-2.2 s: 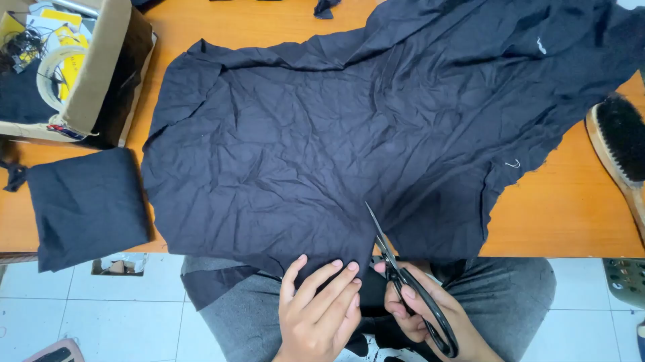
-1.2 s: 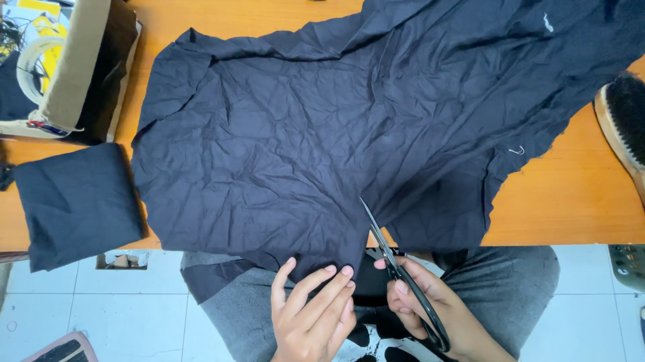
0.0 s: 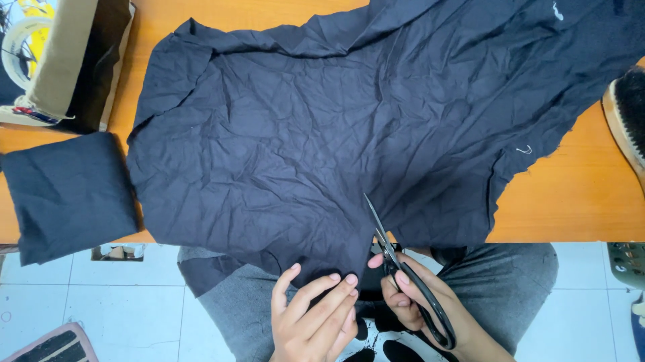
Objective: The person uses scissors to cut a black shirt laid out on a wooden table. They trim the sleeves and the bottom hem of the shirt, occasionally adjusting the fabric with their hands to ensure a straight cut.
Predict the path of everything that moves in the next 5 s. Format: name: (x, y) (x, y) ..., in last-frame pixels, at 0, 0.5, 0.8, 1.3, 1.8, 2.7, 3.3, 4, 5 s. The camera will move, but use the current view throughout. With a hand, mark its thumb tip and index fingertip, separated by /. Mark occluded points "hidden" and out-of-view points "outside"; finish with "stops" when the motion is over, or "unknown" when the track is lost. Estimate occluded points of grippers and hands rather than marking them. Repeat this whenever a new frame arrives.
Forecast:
left hand: (349, 304)/(358, 300) (351, 301)/(357, 297) (346, 305)/(354, 301) (346, 312)/(356, 313) (352, 316)/(361, 318) (358, 321)/(368, 317) (357, 333)/(369, 326) (369, 337)/(377, 340) (292, 215)/(245, 166)

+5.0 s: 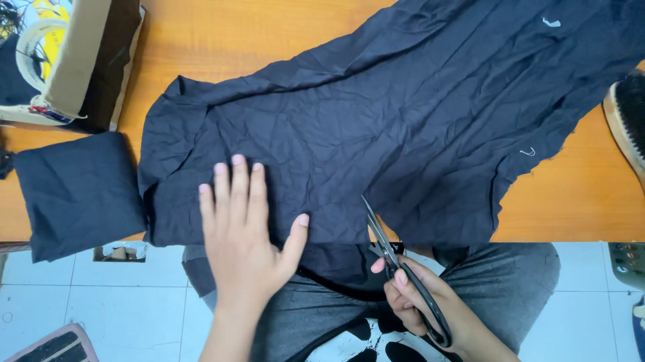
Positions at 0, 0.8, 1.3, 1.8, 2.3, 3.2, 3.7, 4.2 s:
black-handled scissors: (399, 265) (394, 259) (390, 255) (389, 254) (422, 296) (601, 201) (449, 299) (443, 301)
black shirt: (387, 136) (381, 139) (378, 138) (378, 138) (384, 140) (434, 147) stops
left hand: (304, 215)/(259, 167) (350, 217)/(311, 165) (349, 218)/(310, 165) (349, 219)/(310, 166) (347, 224)/(311, 168) (389, 226)/(341, 167) (397, 239)/(341, 169) (407, 272)/(375, 270)
right hand: (395, 274)/(371, 271) (390, 264)/(371, 265) (387, 260)/(365, 260) (386, 258)/(362, 261) (415, 324)/(395, 298) (561, 221)/(639, 195) (474, 317)/(408, 282) (451, 308)/(411, 288)

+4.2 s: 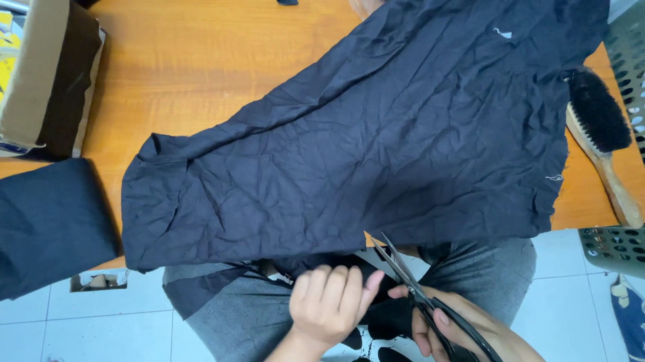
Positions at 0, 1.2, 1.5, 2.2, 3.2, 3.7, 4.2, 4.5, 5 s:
black-handled scissors: (423, 299) (397, 280) (396, 280) (395, 279) (393, 280) stops
left hand: (383, 274)/(354, 275) (372, 284)/(366, 292) (369, 284)/(362, 296) (360, 289)/(355, 299) (365, 305)/(356, 315) (365, 308)/(358, 319) (360, 310)/(354, 322) (364, 314)/(358, 326) (364, 321)/(356, 338)
right hand: (430, 305)/(393, 289) (392, 282)/(366, 284) (393, 281)/(367, 285) (395, 279)/(368, 288) (393, 279)/(361, 288) (393, 281)/(365, 285) (394, 280)/(368, 292) (395, 278)/(364, 293) (390, 276)/(389, 321)

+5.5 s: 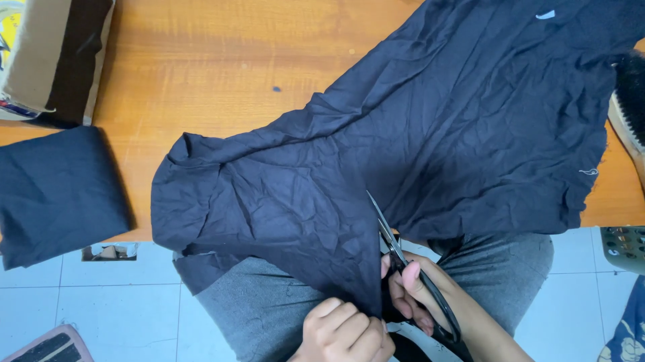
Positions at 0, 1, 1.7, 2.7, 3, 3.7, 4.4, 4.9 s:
black-handled scissors: (406, 264) (403, 260) (398, 259) (395, 256) (393, 255) (389, 254) stops
black shirt: (441, 135) (443, 137) (444, 138) (449, 138) (450, 138) (454, 137) (460, 137) (462, 138)
left hand: (376, 316)/(372, 331) (372, 316)/(358, 348) (374, 330)/(361, 355) (379, 339)/outside (373, 341)/outside (371, 347)/outside (378, 356)/outside outside
right hand: (409, 264)/(376, 281) (405, 263)/(381, 277) (400, 261)/(377, 274) (397, 258)/(375, 274) (389, 257)/(373, 274) (384, 252)/(372, 274) (385, 254)/(367, 271) (382, 252)/(371, 275)

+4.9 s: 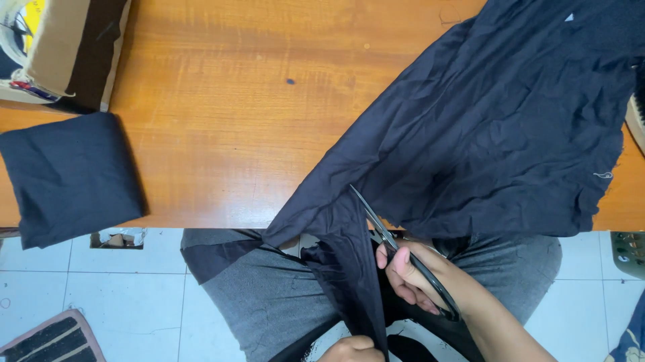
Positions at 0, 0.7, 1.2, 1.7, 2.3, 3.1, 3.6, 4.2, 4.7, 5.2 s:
black-handled scissors: (400, 250) (396, 253) (444, 288) (558, 143) outside (440, 251) (405, 243) (401, 245) (412, 251) (405, 251)
black shirt: (480, 138) (483, 141) (508, 145) (486, 123) (493, 112) (482, 108) (465, 104) (475, 110) (496, 108) (496, 108)
left hand: (392, 359)/outside (379, 361)/outside (356, 232)/(327, 186) (316, 168)/(265, 94) (325, 181)/(276, 94) (325, 223)/(340, 202) (326, 245)/(334, 225) (355, 276)/(360, 262) (365, 288)/(371, 275) (365, 296)/(371, 281)
right hand: (396, 249)/(383, 273) (385, 249)/(379, 271) (442, 313)/(431, 286) (533, 164)/(563, 123) (613, 130)/outside (443, 246)/(395, 250) (415, 243)/(368, 246) (406, 252)/(376, 259) (411, 262)/(384, 259) (406, 262)/(382, 263)

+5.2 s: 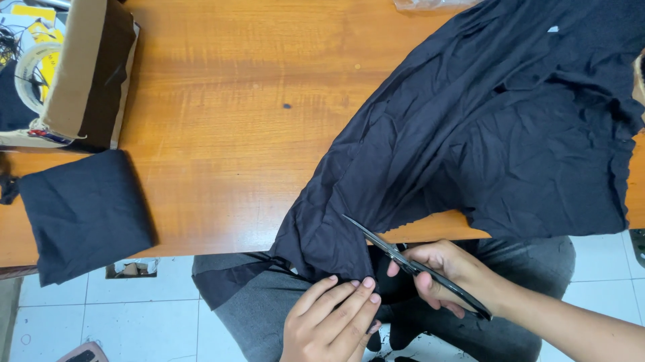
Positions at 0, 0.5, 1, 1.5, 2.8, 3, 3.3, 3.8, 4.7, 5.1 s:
black-handled scissors: (413, 265) (412, 268) (406, 269) (403, 271) (393, 274) (391, 271) (390, 271) (386, 270) (396, 295) (403, 267)
black shirt: (488, 118) (491, 120) (493, 120) (493, 121) (492, 124) (493, 124) (493, 123) (495, 121) (522, 111) (522, 111)
black fabric scrap: hidden hidden hidden hidden hidden hidden hidden (351, 312) (279, 285) (273, 309)
left hand: (375, 316)/(379, 300) (378, 330)/(381, 310) (385, 340)/(384, 324) (387, 351)/(384, 334) (391, 361)/(392, 354) outside/(401, 361) outside outside (263, 297)/(211, 258) (245, 296)/(251, 297)
right hand: (414, 277)/(391, 278) (411, 282)/(388, 279) (404, 283)/(384, 277) (414, 297)/(375, 275) (382, 286)/(377, 283) (382, 286)/(374, 283) (381, 285)/(372, 281) (373, 282)/(368, 280) (386, 304)/(382, 288) (397, 272)/(386, 270)

